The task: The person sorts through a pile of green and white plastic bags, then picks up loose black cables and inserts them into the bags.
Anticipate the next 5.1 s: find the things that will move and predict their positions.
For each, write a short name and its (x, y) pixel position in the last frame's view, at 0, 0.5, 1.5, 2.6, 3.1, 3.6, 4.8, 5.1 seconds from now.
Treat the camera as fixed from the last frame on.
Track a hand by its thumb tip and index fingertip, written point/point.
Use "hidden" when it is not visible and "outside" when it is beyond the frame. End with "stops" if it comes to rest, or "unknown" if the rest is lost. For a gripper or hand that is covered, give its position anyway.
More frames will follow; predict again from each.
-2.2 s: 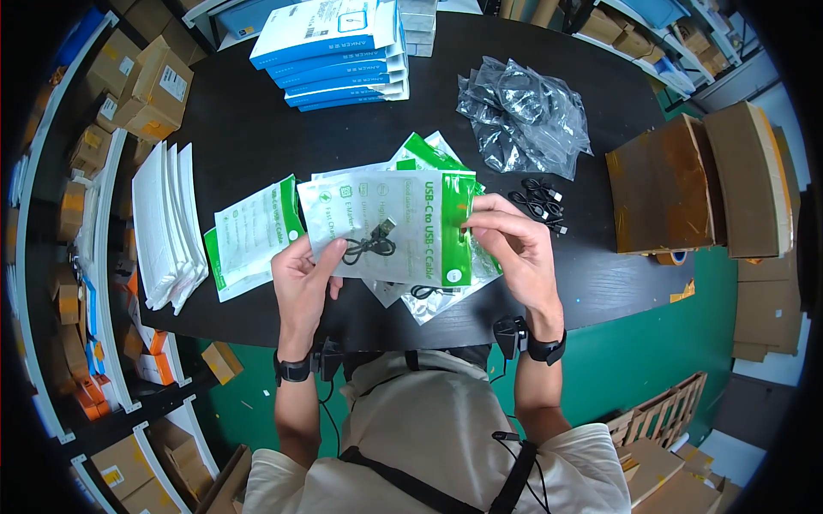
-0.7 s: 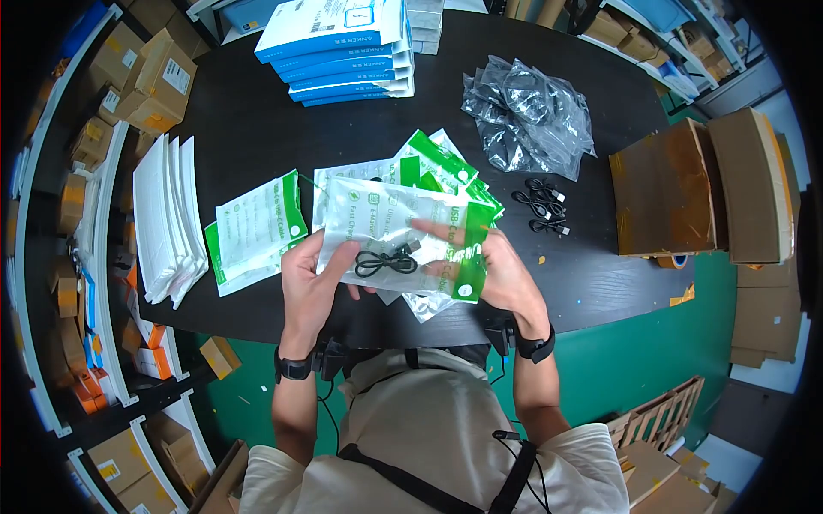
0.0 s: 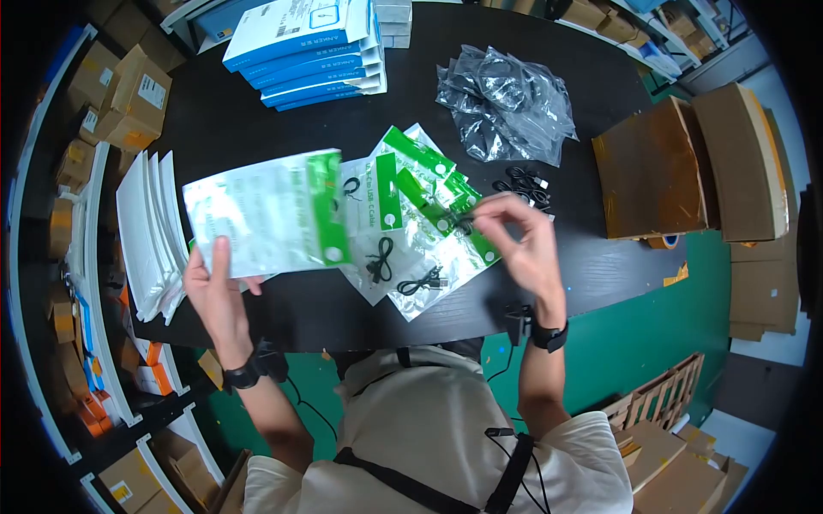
green and white plastic bag: (267, 213) (251, 251) stops
green and white plastic bag: (360, 193) (360, 193) (332, 190) (371, 242) (366, 246) (378, 249) (318, 224) (232, 220)
coiled black USB cable: (463, 220) (532, 208) (528, 208) hidden hidden hidden hidden hidden
coiled black USB cable: (351, 188) (351, 188) (326, 194) (364, 241) (360, 246) (372, 246) (457, 215) (531, 195)
left hand: (227, 239)/(230, 229) (190, 252)/(165, 245) (345, 258)/(330, 235) (326, 257)/(327, 238) (321, 257)/(323, 240) (330, 255)/(333, 237) (277, 242)/(279, 228) (195, 242)/(177, 234)
right hand: (479, 222)/(478, 215) (550, 200)/(553, 193) (382, 213)/(375, 198) (441, 256)/(447, 202) (459, 241)/(446, 215) (434, 253)/(417, 230) (469, 216)/(467, 208) (551, 190)/(545, 187)

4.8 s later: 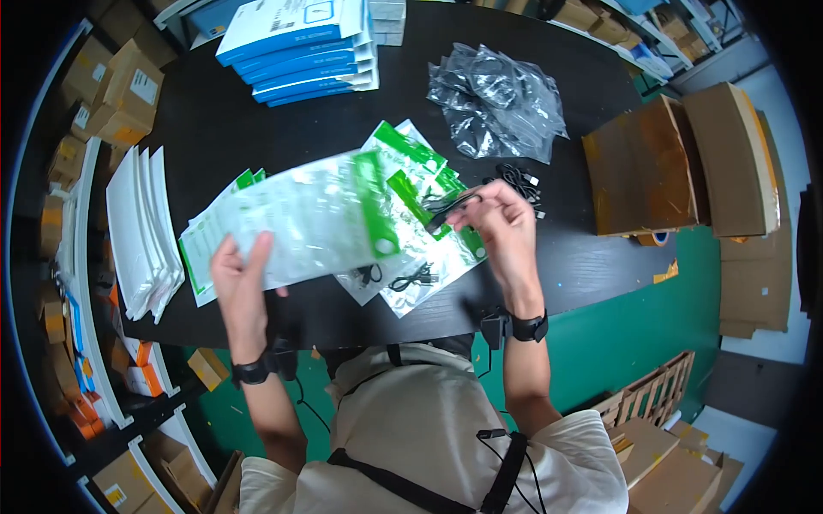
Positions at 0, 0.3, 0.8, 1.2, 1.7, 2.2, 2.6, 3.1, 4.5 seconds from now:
green and white plastic bag: (309, 218) (223, 215) (228, 225) stops
green and white plastic bag: (392, 244) (392, 244) (392, 244) (380, 240) (365, 241) (376, 237) (365, 241) (372, 246) (246, 211)
coiled black USB cable: (449, 208) (522, 191) hidden hidden hidden hidden hidden hidden hidden
coiled black USB cable: (369, 272) (369, 272) (369, 272) (368, 264) (358, 259) (347, 256) (342, 263) (344, 266) (478, 191)
left hand: (267, 237)/(270, 223) (184, 237)/(166, 230) (268, 273)/(261, 266) (343, 271)/(331, 260) (339, 272)/(317, 246) (323, 264)/(311, 243) (306, 254)/(313, 253) (309, 253)/(314, 253) (197, 240)/(196, 230)
right hand: (460, 210)/(458, 202) (541, 186)/(536, 183) (492, 202)/(492, 190) (433, 222)/(437, 210) (414, 238)/(419, 229) (430, 244)/(425, 236) (445, 237)/(429, 229) (415, 262)/(404, 248) (501, 204)/(498, 195)

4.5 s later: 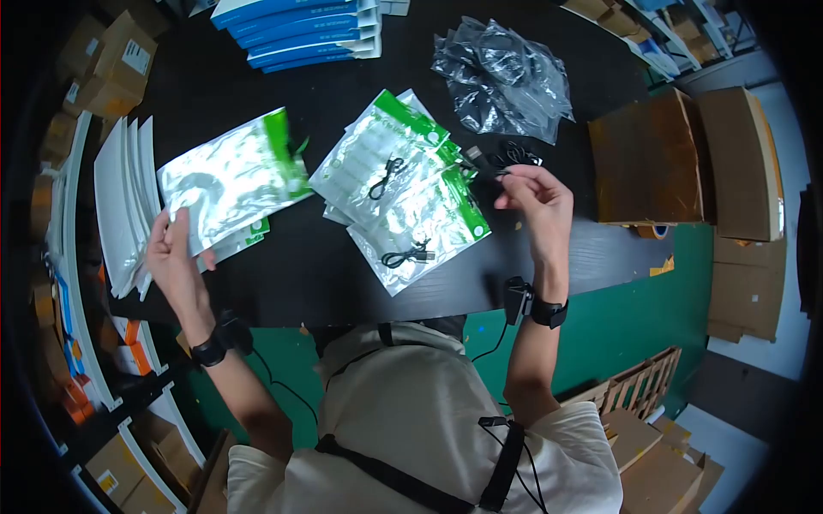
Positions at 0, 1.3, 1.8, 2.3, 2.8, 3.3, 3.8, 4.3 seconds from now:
green and white plastic bag: (234, 180) (213, 163) stops
green and white plastic bag: (419, 234) (416, 242) (387, 248) (369, 232) (369, 230) (362, 234) (331, 231) (222, 189)
coiled black USB cable: (406, 256) (399, 261) (373, 272) (334, 262) (356, 267) (368, 266) (372, 241) (524, 170)
left hand: (182, 211)/(181, 201) (363, 254)/(351, 259) (340, 263)/(331, 268) (292, 221)/(284, 226) (292, 218)/(285, 217) (288, 205)/(282, 201) (257, 208)/(255, 210) (163, 196)/(164, 197)
right hand: (506, 181)/(503, 172) (473, 215)/(474, 212) (463, 251)/(450, 247) (422, 250)/(408, 243) (406, 261)/(396, 234) (399, 286)/(372, 237) (398, 260)/(382, 234) (521, 183)/(523, 170)

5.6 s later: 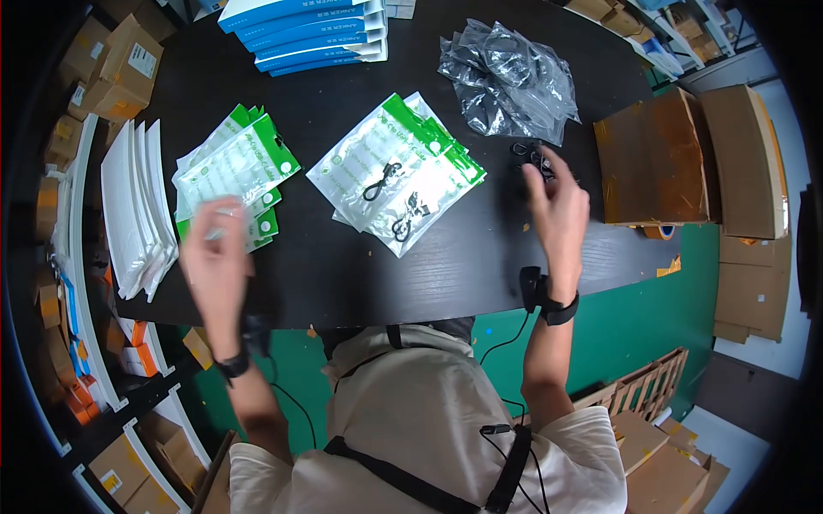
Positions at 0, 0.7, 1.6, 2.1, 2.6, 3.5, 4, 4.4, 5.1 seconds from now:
green and white plastic bag: (374, 162) (367, 158) (386, 221) (389, 222) (384, 222) (395, 222) (388, 220) (364, 202) (314, 183)
coiled black USB cable: (382, 181) (376, 186) (374, 253) (376, 254) (372, 253) (372, 252) (370, 245) (400, 221) (419, 212)
left hand: (241, 212)/(239, 205) (332, 205)/(321, 208) (307, 242)/(298, 239) (309, 239)/(300, 236) (306, 238)/(301, 237) (311, 224)/(304, 219) (311, 220)/(306, 211) (284, 211)/(282, 203) (240, 198)/(237, 189)
right hand: (529, 174)/(541, 163) (440, 181)/(445, 154) (469, 204)/(465, 184) (468, 214)/(461, 197) (461, 223)/(461, 198) (427, 249)/(415, 225) (401, 269)/(390, 231) (423, 232)/(419, 213) (430, 215)/(421, 199)

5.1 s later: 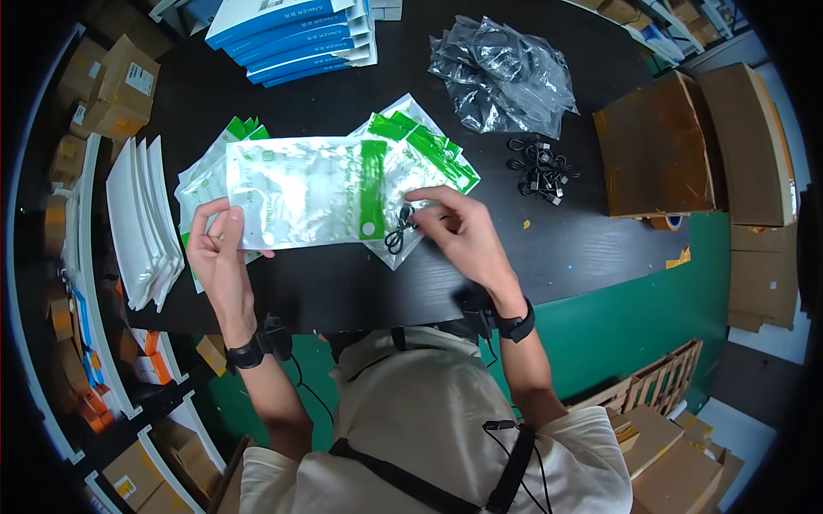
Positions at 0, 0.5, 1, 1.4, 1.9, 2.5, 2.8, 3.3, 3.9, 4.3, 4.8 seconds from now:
green and white plastic bag: (306, 191) (230, 183) stops
green and white plastic bag: (418, 182) (418, 182) (418, 182) (418, 182) (406, 207) (394, 196) (386, 189) (376, 193) (390, 206) (397, 209) (380, 211)
coiled black USB cable: (406, 216) (363, 180) (467, 175) (540, 176) hidden hidden hidden hidden hidden hidden hidden
coiled black USB cable: (396, 238) (396, 238) (396, 238) (396, 238) (400, 241) (378, 231) (367, 223) (351, 225) (359, 234) (362, 235) (342, 246)
left hand: (235, 211)/(232, 201) (176, 216)/(166, 211) (315, 226)/(302, 211) (354, 231)/(335, 211) (356, 238)/(338, 221) (324, 221)/(324, 220) (340, 232)/(348, 228) (321, 228)/(329, 227) (325, 237)/(333, 236) (327, 236)/(336, 237) (300, 246)/(309, 231)
right hand: (423, 218)/(413, 202) (352, 216)/(356, 196) (485, 174)/(489, 173) (532, 184)/(538, 178) (467, 189)/(469, 171) (469, 200)/(471, 195) (469, 205)/(468, 198) (469, 217)/(456, 211) (455, 226)/(436, 217) (440, 233)/(422, 230) (420, 234)/(402, 206)

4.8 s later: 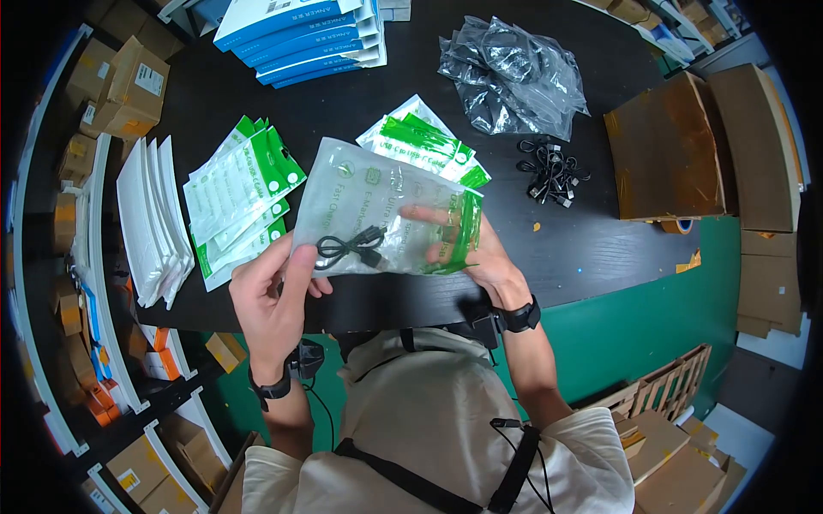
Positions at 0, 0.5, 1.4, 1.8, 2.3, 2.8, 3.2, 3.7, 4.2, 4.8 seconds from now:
green and white plastic bag: (388, 213) (385, 214) (248, 166) (234, 187) (234, 187) (234, 187) (234, 187) (234, 187) (234, 187) hidden
green and white plastic bag: hidden hidden (398, 187) (398, 187) (398, 187) (396, 191) (384, 204) (361, 200) (360, 207) (234, 189)
coiled black USB cable: (350, 248) (386, 258) (536, 190) (549, 188) (554, 189) hidden hidden hidden hidden hidden
coiled black USB cable: hidden hidden (402, 194) (402, 194) (402, 194) (392, 200) (368, 217) (354, 219) (388, 234) (537, 184)
left hand: (308, 247)/(317, 233) (302, 235)/(318, 224) (191, 217)/(208, 224) (182, 236)/(169, 226) (360, 246)/(348, 239) (376, 248)/(355, 223) (326, 231)/(328, 224) (283, 216)/(300, 220) (285, 213)/(302, 217) (182, 224)/(194, 217)
right hand: (428, 236)/(411, 209) (414, 260)/(403, 227) (544, 181)/(540, 175) (571, 180)/(571, 174) (425, 170)/(426, 142) (433, 176)/(440, 156) (457, 196)/(455, 208) (444, 218)/(416, 211) (418, 242)/(408, 234) (547, 180)/(545, 181)

